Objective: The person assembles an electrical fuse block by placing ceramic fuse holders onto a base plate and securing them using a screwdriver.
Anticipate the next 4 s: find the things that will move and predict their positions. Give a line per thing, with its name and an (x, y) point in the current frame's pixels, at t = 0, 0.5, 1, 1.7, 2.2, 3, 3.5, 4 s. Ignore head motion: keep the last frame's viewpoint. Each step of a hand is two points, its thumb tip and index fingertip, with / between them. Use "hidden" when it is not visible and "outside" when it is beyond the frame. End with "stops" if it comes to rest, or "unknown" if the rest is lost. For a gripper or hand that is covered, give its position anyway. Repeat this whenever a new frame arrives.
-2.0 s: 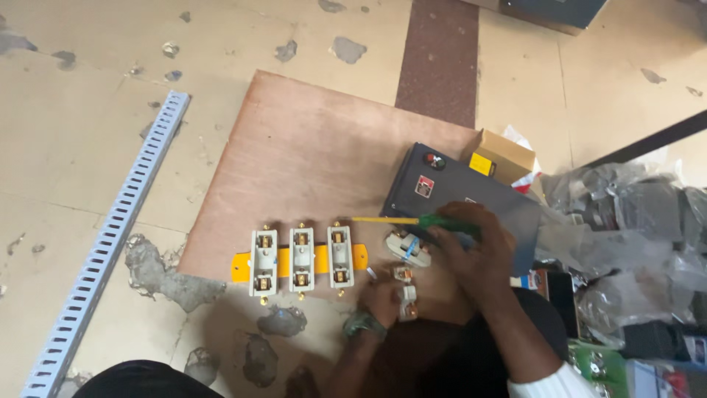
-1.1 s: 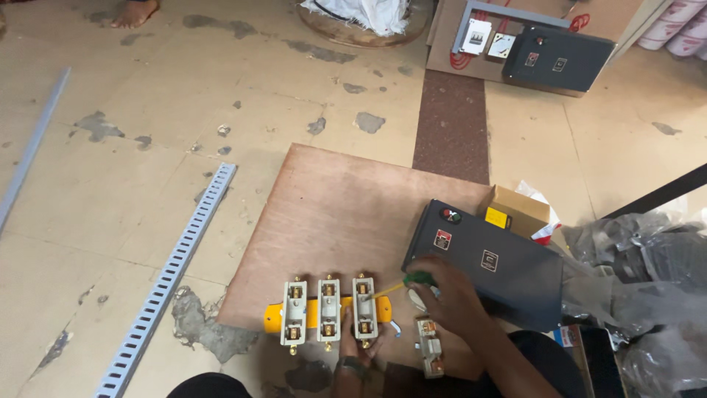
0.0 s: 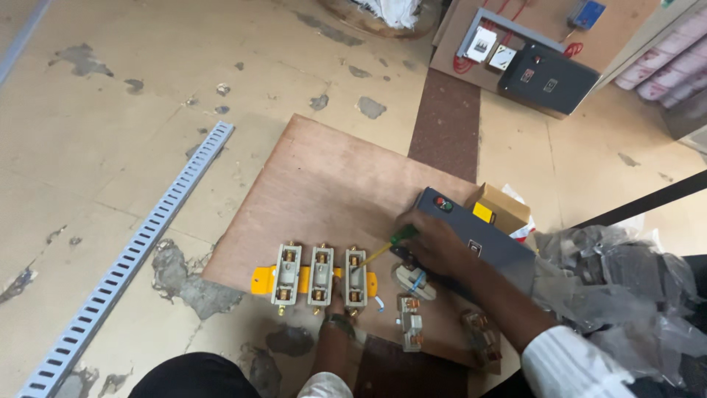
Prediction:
green-handled screwdriver with yellow shaft: (388, 245) (390, 236) (385, 238) (388, 244) (386, 239) (402, 267) (394, 275) (393, 277)
left hand: (333, 254)/(353, 258) (334, 250)/(356, 254) (331, 251)/(353, 255) (335, 252)/(357, 255) (338, 258)/(358, 258) (353, 281)/(356, 277) stops
right hand: (403, 242)/(397, 226) (401, 226)/(404, 203) (397, 224)/(396, 211) (410, 234)/(416, 230) (394, 229)/(391, 218) (411, 264)/(415, 247) (407, 277)/(407, 269) (409, 270)/(398, 262)

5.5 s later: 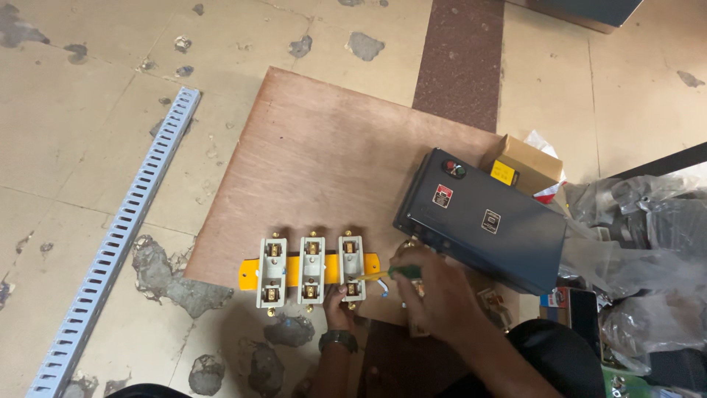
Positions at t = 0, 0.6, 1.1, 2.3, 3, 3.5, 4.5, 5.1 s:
green-handled screwdriver with yellow shaft: (387, 274) (383, 270) (375, 282) (367, 262) (369, 271) (385, 247) (383, 239) (359, 239)
fuse block with three ceramic holders on yellow plate: (312, 271) (313, 270) (313, 267) (311, 269) (309, 268) (324, 268) stops
left hand: (343, 280)/(347, 266) (343, 275)/(349, 265) (343, 267)/(352, 268) (340, 265)/(349, 260) (339, 265)/(348, 258) (357, 263)/(365, 260) (331, 277)/(326, 269) (305, 264)/(327, 254)
right hand: (397, 278)/(404, 262) (390, 274)/(396, 242) (376, 284)/(372, 261) (388, 246)/(401, 266) (398, 238)/(399, 266) (397, 221)/(398, 220) (388, 233)/(393, 218) (359, 235)/(364, 219)

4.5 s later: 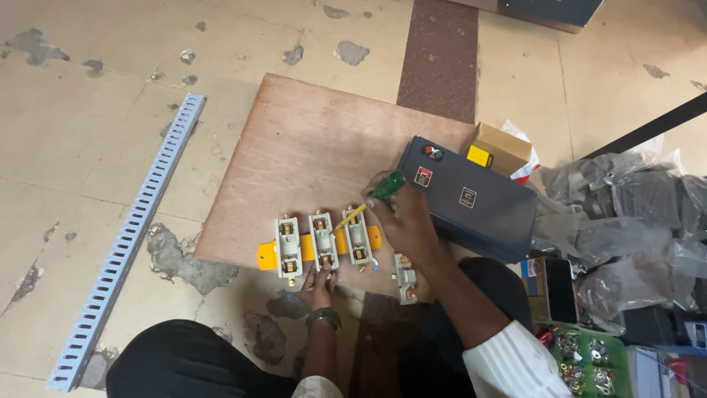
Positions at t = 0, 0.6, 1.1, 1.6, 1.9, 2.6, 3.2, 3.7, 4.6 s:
green-handled screwdriver with yellow shaft: (367, 203) (347, 207) (342, 210) (346, 203) (336, 210) (330, 202) (336, 211) (321, 207) (323, 205)
left hand: (327, 251)/(322, 245) (304, 241)/(323, 234) (303, 230)/(326, 227) (305, 236)/(324, 232) (301, 230)/(328, 226) (302, 232)/(324, 226) (306, 244)/(325, 242) (307, 250)/(326, 245) (304, 237)/(325, 232)
right hand: (371, 199)/(374, 186) (347, 204)/(351, 190) (335, 211)/(346, 198) (347, 196)/(351, 169) (340, 214)/(334, 190) (322, 207)/(326, 195) (361, 181)/(352, 207) (327, 188)/(348, 202) (334, 183)/(331, 203)

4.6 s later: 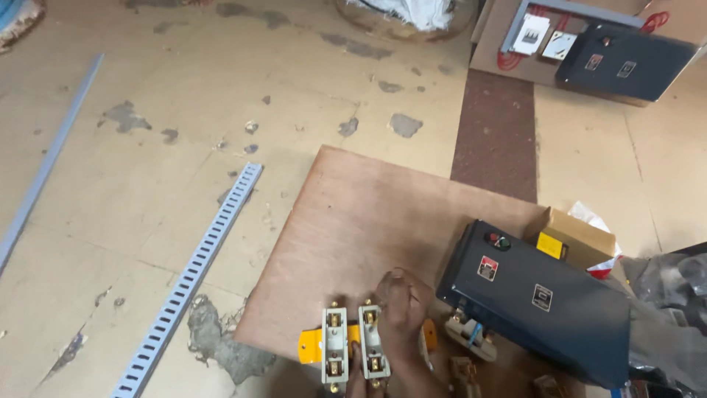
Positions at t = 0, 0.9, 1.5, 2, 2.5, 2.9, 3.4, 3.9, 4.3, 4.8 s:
green-handled screwdriver with yellow shaft: (383, 306) (379, 313) (392, 296) (409, 338) (408, 360) (402, 355) (400, 357) (399, 360) (416, 351) (411, 357)
left hand: (352, 327)/(376, 323) (351, 329)/(371, 328) (353, 327)/(369, 323) (353, 332)/(364, 327) (351, 333)/(364, 327) (351, 336)/(369, 339) (351, 335)/(365, 336) (352, 335)/(364, 333) (353, 338)/(368, 337) (353, 340)/(373, 342)
right hand: (397, 281)/(392, 304) (380, 290)/(393, 316) (392, 265)/(390, 267) (421, 337)/(421, 320) (419, 370)/(418, 358) (415, 366)/(411, 349) (415, 366)/(421, 370) (398, 366)/(410, 335) (439, 362)/(429, 345) (432, 375)/(432, 366)

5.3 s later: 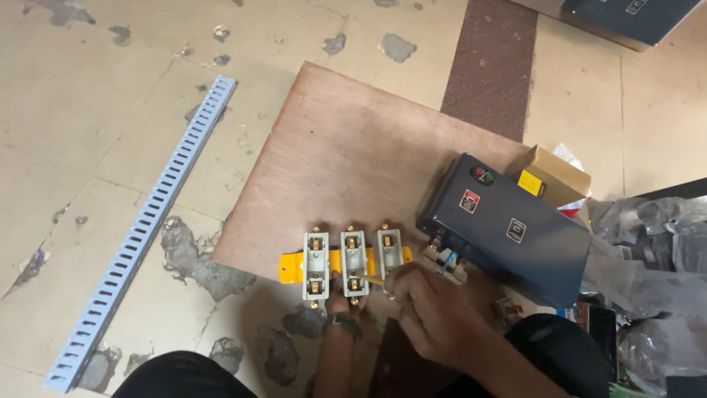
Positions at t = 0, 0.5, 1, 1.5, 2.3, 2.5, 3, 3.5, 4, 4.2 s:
green-handled screwdriver with yellow shaft: (386, 284) (368, 283) (364, 269) (373, 275) (422, 243) (435, 230) (442, 219) (430, 222) (420, 227) (391, 242)
left hand: (331, 260)/(342, 259) (333, 257)/(343, 255) (333, 255)/(347, 253) (329, 258)/(341, 252) (330, 282)/(337, 267) (320, 276)/(316, 265) (330, 270)/(322, 264) (333, 274)/(324, 265) (322, 276)/(322, 266) (303, 271)/(324, 264)
right hand: (401, 306)/(400, 296) (373, 287)/(365, 286) (366, 266)/(392, 277) (389, 245)/(386, 272) (432, 241)/(433, 233) (446, 227)/(446, 219) (456, 214)/(460, 203) (440, 216)/(442, 210) (429, 223)/(429, 215) (397, 241)/(395, 236)

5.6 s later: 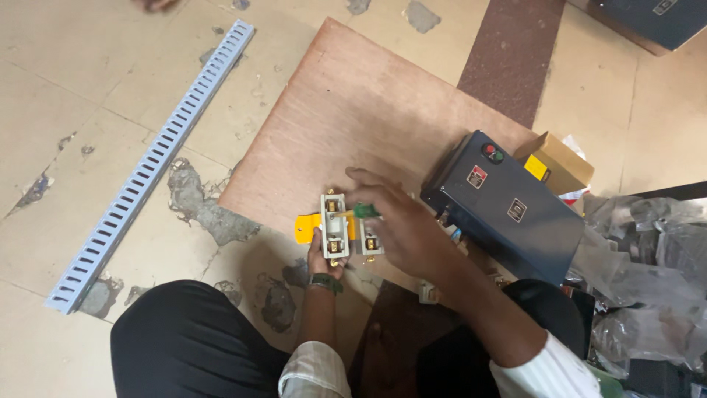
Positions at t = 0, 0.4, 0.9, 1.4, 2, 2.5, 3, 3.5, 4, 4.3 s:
green-handled screwdriver with yellow shaft: (356, 212) (359, 213) (361, 206) (359, 205) (354, 203) (346, 190) (342, 194) (347, 201) (362, 195) (365, 192)
right hand: (361, 224)/(350, 202) (358, 217)/(359, 194) (362, 208)/(353, 185) (361, 203)/(359, 172) (368, 202)/(354, 188) (347, 177)/(348, 196) (357, 167)/(353, 185) (365, 187)/(383, 206) (389, 154)/(382, 187) (386, 144)/(392, 178)

